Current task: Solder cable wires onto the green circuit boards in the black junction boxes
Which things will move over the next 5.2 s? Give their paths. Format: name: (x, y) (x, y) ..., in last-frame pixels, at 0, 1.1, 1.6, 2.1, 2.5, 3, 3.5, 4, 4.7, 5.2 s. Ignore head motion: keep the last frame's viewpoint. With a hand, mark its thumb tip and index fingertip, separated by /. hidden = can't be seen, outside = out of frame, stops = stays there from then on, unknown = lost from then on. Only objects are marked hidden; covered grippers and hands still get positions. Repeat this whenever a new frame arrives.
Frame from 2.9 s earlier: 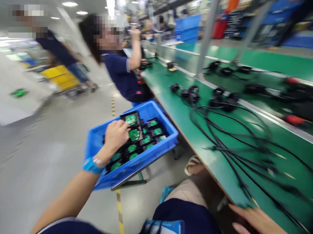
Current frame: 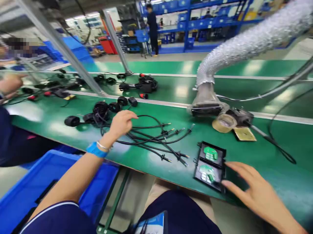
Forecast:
black junction box pair with green circuit boards: (209, 165) (209, 165) (209, 165) (209, 165) (209, 165) (209, 165) (209, 165) (209, 165) (214, 164) (217, 163)
grey soldering iron: (259, 132) (287, 137) (293, 179) (263, 170) (269, 167) (271, 176) (258, 176) (265, 172) (244, 158) (259, 154)
single black cable with round housing: hidden (174, 126) (166, 144) (158, 142) (161, 138) (211, 160) (185, 151) (157, 143) (149, 138) (155, 135)
left hand: (130, 120)/(138, 120) (184, 134)/(183, 134) (233, 164)/(230, 167) (227, 164)/(218, 162) (226, 157)/(218, 164) (220, 154)/(216, 153) (221, 149)/(206, 147) (231, 159)/(216, 162) (209, 149)/(206, 152) (209, 148)/(205, 151)
right hand: (223, 184)/(225, 166) (261, 127)/(260, 125) (266, 161)/(269, 152) (226, 161)/(236, 153) (227, 160)/(239, 150) (229, 153)/(233, 149) (223, 156)/(233, 157) (226, 161)/(238, 153) (226, 157)/(225, 150) (240, 161)/(240, 146)

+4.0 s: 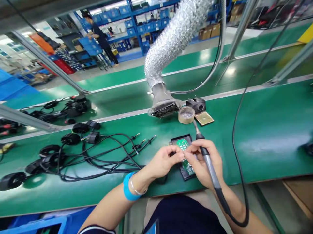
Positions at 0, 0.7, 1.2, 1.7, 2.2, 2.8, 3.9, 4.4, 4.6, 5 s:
grey soldering iron: (207, 160) (203, 149) (213, 150) (214, 153) (214, 151) (211, 159) (217, 154) (218, 155) stops
single black cable with round housing: (110, 172) (112, 164) (118, 158) (119, 157) (120, 157) (121, 157) (121, 157) (123, 157) stops
left hand: (188, 154)/(181, 160) (179, 146)/(179, 149) (179, 144)/(178, 148) (179, 145)/(178, 149) (178, 145)/(178, 149) (179, 146)/(178, 150) (180, 145)/(179, 148) (179, 145)/(179, 147) (181, 146)/(181, 147) (181, 147)/(181, 148)
right hand: (188, 155)/(194, 145) (194, 147)/(190, 142) (202, 148)/(196, 135) (201, 152)/(194, 144) (202, 152)/(195, 144) (200, 157)/(193, 149) (204, 154)/(197, 146) stops

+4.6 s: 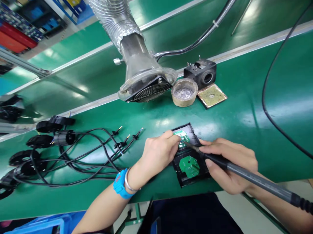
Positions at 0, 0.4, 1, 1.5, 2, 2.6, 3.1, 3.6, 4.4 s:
grey soldering iron: (237, 170) (239, 171) (238, 169) (235, 168) (230, 178) (236, 166) (226, 185) (235, 180) (212, 160)
right hand: (211, 159)/(202, 152) (211, 159)/(203, 152) (210, 159)/(201, 151) (209, 158)/(200, 151) (210, 166)/(199, 160) (212, 160)/(200, 155) (205, 166)/(197, 164) (216, 167)/(207, 166) (194, 151)/(190, 138)

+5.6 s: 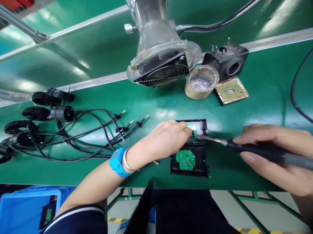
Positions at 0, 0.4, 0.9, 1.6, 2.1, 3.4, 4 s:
grey soldering iron: (259, 151) (251, 144) (254, 146) (254, 147) (252, 144) (249, 138) (268, 154)
right hand: (242, 145)/(238, 143) (227, 145)/(218, 148) (225, 144)/(217, 151) (225, 147)/(216, 152) (224, 144)/(216, 150) (224, 140)/(217, 145) (259, 155)/(256, 157)

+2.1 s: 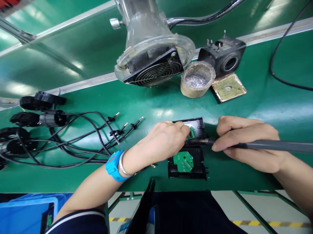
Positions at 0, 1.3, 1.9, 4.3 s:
grey soldering iron: (252, 144) (248, 138) (269, 156) (214, 160)
single black cable with round housing: (81, 159) (82, 158) (75, 165) hidden
right hand: (223, 145)/(214, 152) (222, 140)/(215, 147) (259, 156)/(256, 159) (193, 147)/(196, 136)

